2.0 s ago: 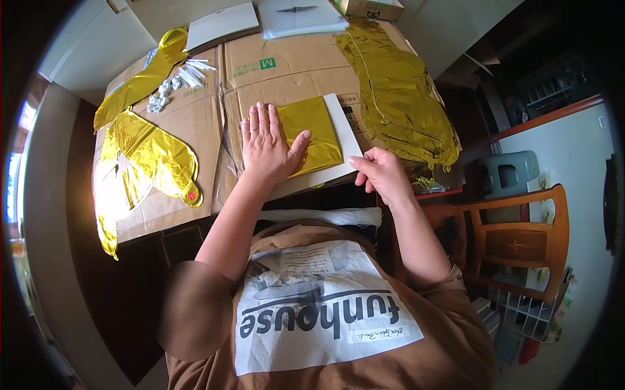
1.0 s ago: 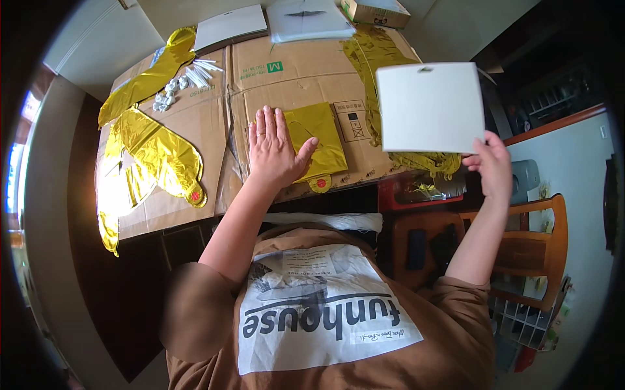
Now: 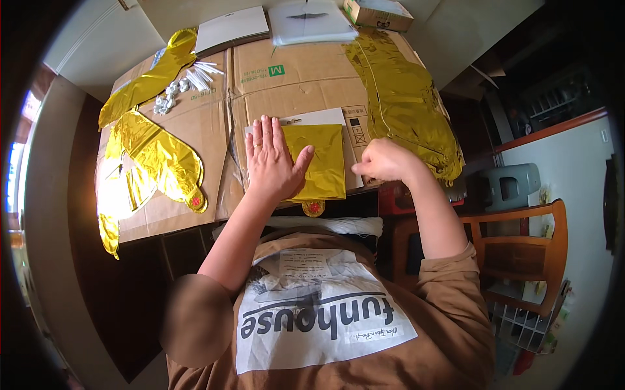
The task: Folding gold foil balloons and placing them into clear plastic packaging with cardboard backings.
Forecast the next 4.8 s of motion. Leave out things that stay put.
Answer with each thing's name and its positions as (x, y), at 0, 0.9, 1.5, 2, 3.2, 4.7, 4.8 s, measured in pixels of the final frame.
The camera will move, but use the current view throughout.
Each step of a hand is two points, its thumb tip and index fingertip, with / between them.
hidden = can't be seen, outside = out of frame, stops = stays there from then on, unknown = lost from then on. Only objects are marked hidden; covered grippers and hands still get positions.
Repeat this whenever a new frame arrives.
folded gold foil balloon: (308, 162) (304, 154) (299, 154) (299, 154) (288, 144) (310, 152) (310, 151)
left hand: (306, 147)/(272, 118) (268, 175)/(261, 127) (244, 163)/(244, 129) (244, 147)/(247, 122) (248, 140)/(254, 116) (270, 156)/(284, 139) (271, 152)/(283, 136)
right hand: (356, 165)/(370, 168) (321, 156)/(316, 117) (327, 148)/(322, 120) (331, 144)/(324, 123) (338, 142)/(327, 135) (337, 198)/(326, 186) (339, 195)/(327, 187)

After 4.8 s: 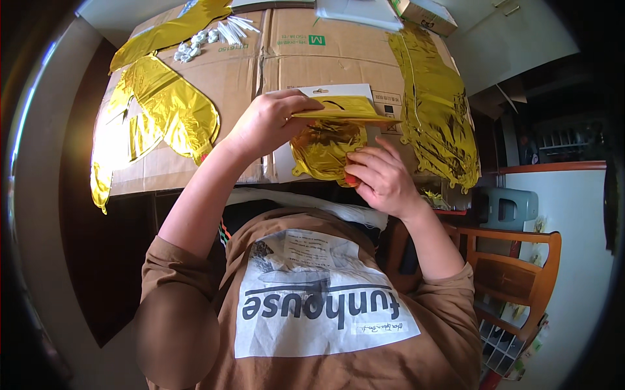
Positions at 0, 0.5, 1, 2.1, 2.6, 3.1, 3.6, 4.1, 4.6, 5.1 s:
folded gold foil balloon: (342, 127) (340, 112) (338, 105) (340, 97) (342, 99) (331, 131) (325, 134) (326, 138) (325, 140) (317, 144)
left hand: (301, 119)/(318, 105) (305, 102)/(313, 92) (307, 97)/(312, 88) (306, 89)/(313, 79) (304, 103)/(316, 88) (289, 152)/(306, 106) (280, 150)/(282, 97) (274, 107)/(285, 85) (276, 115)/(284, 91) (274, 114)/(278, 99)
right hand: (360, 179)/(351, 168) (352, 135)/(350, 129) (345, 112)/(353, 106) (320, 137)/(319, 111) (316, 135)/(316, 110) (379, 138)/(380, 126) unknown

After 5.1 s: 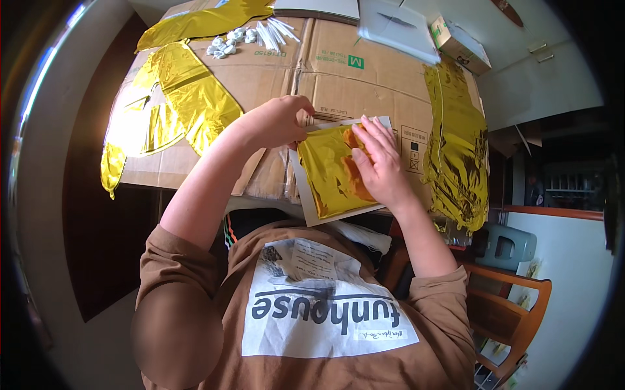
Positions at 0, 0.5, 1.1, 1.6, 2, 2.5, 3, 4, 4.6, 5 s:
folded gold foil balloon: (340, 171) (339, 164) (347, 168) (350, 165) (356, 172) (360, 178) (354, 181) (350, 171) (346, 168) (343, 170)
left hand: (303, 132)/(308, 117) (299, 129)/(302, 123) (304, 126)/(314, 116) (307, 134)/(316, 126) (315, 151)/(317, 148) (321, 159)/(315, 165) (308, 166)/(304, 168) (321, 183)/(316, 146) (323, 194)/(315, 146) (318, 196)/(306, 149)
right hand: (355, 152)/(358, 129) (365, 186)/(366, 161) (352, 128)/(349, 122) (358, 128)/(361, 129) (364, 136)/(366, 139) (362, 143)/(364, 143) (357, 144)/(363, 146) (349, 130)/(351, 126) (349, 169)/(352, 129) (344, 172)/(345, 132)

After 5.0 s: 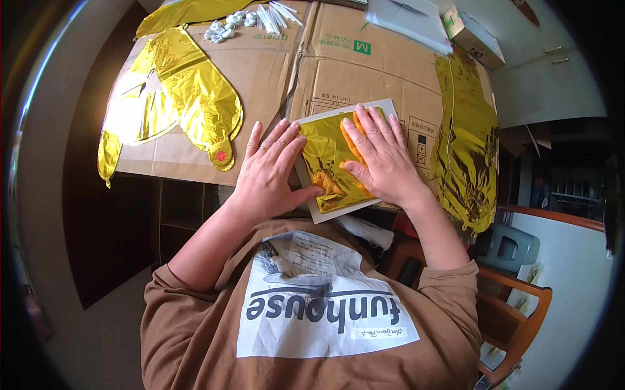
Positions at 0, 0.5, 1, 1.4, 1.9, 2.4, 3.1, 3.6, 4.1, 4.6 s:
folded gold foil balloon: (345, 161) (345, 159) (349, 157) (346, 153) (348, 152) (339, 159) (356, 146) stops
white cardboard backing card: (346, 160) (347, 159) (350, 157) (348, 153) (351, 152) (342, 159) (361, 145) stops
left hand: (317, 188)/(305, 137) (303, 164)/(303, 140) (352, 195)/(325, 128) (351, 192)/(324, 127) unknown
right hand: (346, 163)/(349, 121) (344, 165)/(347, 123) (401, 150)/(409, 108) (350, 197)/(369, 149) (349, 174)/(368, 122) unknown

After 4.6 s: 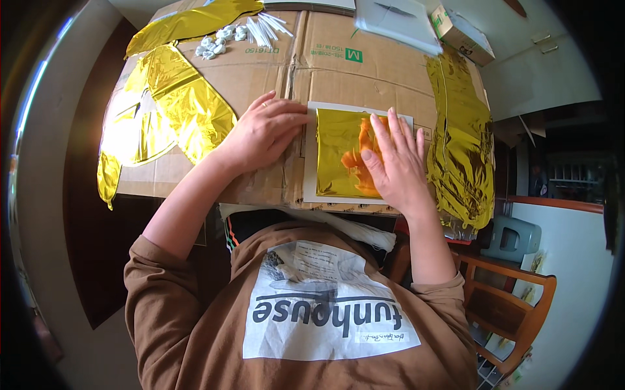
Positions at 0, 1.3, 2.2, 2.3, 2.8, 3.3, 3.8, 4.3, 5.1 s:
left hand: (295, 133)/(308, 115) (319, 123)/(320, 104) (322, 120)/(318, 114) (323, 119)/(315, 118) (323, 115)/(311, 119) (338, 148)/(339, 121) (342, 180)/(324, 120) (355, 173)/(334, 113) (330, 180)/(314, 95)
right hand: (364, 152)/(377, 115) (339, 154)/(354, 117) (337, 155)/(349, 116) (337, 155)/(342, 119) stops

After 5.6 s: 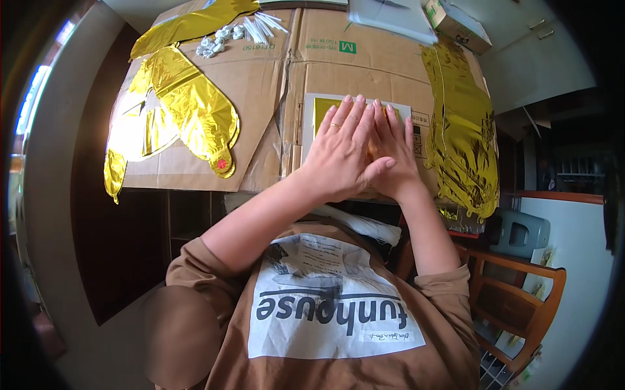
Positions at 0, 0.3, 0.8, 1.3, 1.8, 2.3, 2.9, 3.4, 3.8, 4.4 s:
left hand: (383, 159)/(364, 102) (374, 160)/(345, 105) (370, 159)/(343, 103) (369, 158)/(343, 101) (369, 157)/(343, 102) (368, 158)/(344, 102) (369, 157)/(347, 103) stops
right hand: (353, 149)/(363, 109) (352, 150)/(363, 110) (416, 121)/(412, 104) (398, 116)/(393, 105) (399, 118)/(395, 115) (396, 115)/(395, 111) (397, 111)/(399, 107) (403, 116)/(399, 107) (404, 125)/(406, 94) (382, 150)/(407, 111)

